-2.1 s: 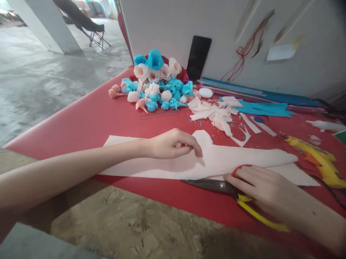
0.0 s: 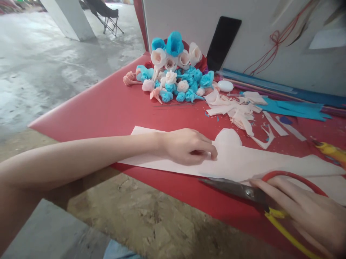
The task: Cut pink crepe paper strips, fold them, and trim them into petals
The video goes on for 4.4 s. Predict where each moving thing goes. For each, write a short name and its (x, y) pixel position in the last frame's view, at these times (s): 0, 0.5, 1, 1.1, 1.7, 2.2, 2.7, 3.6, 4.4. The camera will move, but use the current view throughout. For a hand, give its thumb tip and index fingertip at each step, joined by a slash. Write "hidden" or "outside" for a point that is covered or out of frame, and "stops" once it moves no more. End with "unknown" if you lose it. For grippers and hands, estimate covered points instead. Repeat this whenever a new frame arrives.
scissors with red and yellow handles: (253, 196) (248, 196) (252, 199) (251, 198) (246, 194) (245, 198) (236, 193) (227, 193) (224, 196)

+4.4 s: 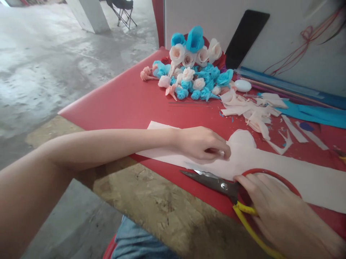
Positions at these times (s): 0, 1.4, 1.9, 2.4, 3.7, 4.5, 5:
scissors with red and yellow handles: (234, 195) (222, 188) (213, 186) (216, 189) (205, 182) (235, 197) (225, 188)
pink crepe paper strip: (238, 163) (237, 156) (236, 156) (236, 154) (241, 152) (245, 156) (242, 153)
left hand: (219, 154)/(227, 162) (218, 155)/(228, 164) (217, 155)/(225, 163) (217, 155)/(224, 164) (222, 146)/(229, 154) (217, 157)/(222, 159) (221, 156)/(220, 159)
right hand: (255, 197)/(236, 179) (245, 193)/(226, 175) (234, 182)/(216, 172) (234, 189)/(217, 176) (219, 178)/(202, 166) (250, 199)/(227, 172) (240, 187)/(217, 165)

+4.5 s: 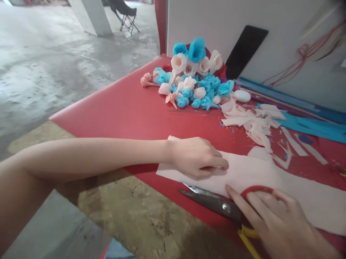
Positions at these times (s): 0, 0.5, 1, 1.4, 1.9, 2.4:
scissors with red and yellow handles: (238, 217) (229, 206) (231, 210) (219, 205) (219, 206) (208, 202)
right hand: (254, 219)/(229, 188) (243, 205)/(218, 180) (248, 206)/(226, 181) (240, 208)/(216, 176) (238, 205)/(215, 177) (226, 201)/(204, 175)

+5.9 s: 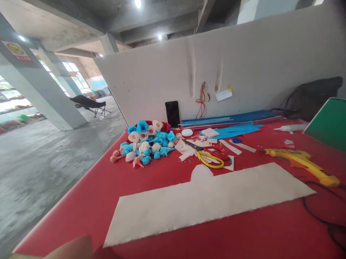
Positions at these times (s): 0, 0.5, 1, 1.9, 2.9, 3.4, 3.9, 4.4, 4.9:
pink crepe paper strip: (208, 201) (208, 201) (206, 197) (206, 194) (242, 195) (228, 205) (229, 201) stops

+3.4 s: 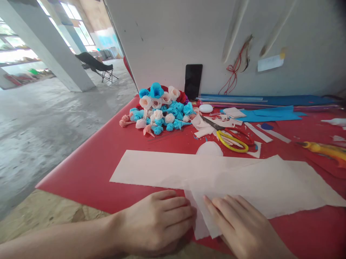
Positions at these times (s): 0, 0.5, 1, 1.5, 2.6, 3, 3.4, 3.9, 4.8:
pink crepe paper strip: (243, 189) (245, 185) (246, 184) (245, 184) (245, 184) (237, 189) stops
left hand: (187, 231)/(196, 226) (183, 214)/(195, 201) (182, 208)/(194, 199) (183, 208)/(193, 199) (188, 230)/(201, 208) (184, 224)/(202, 208) (182, 223)/(201, 208) (184, 224)/(202, 208) (181, 223)/(206, 205)
right hand: (224, 211)/(205, 198) (212, 201)/(197, 189) (212, 204)/(196, 186) (203, 218)/(196, 188) (206, 220)/(197, 187) (254, 209)/(255, 174) (274, 195)/(271, 163) (279, 192)/(274, 162) (294, 168)/(280, 166)

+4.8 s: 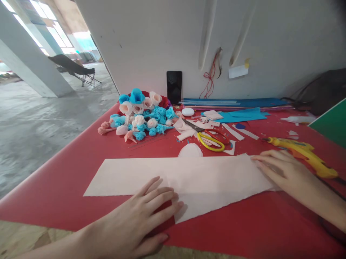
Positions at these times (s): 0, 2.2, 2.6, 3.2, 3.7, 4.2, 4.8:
pink crepe paper strip: (217, 186) (191, 204) (187, 194) (187, 194) (187, 194) (188, 208) (182, 213)
left hand: (161, 230)/(185, 208) (230, 196)/(236, 182) (215, 139)/(225, 108) unknown

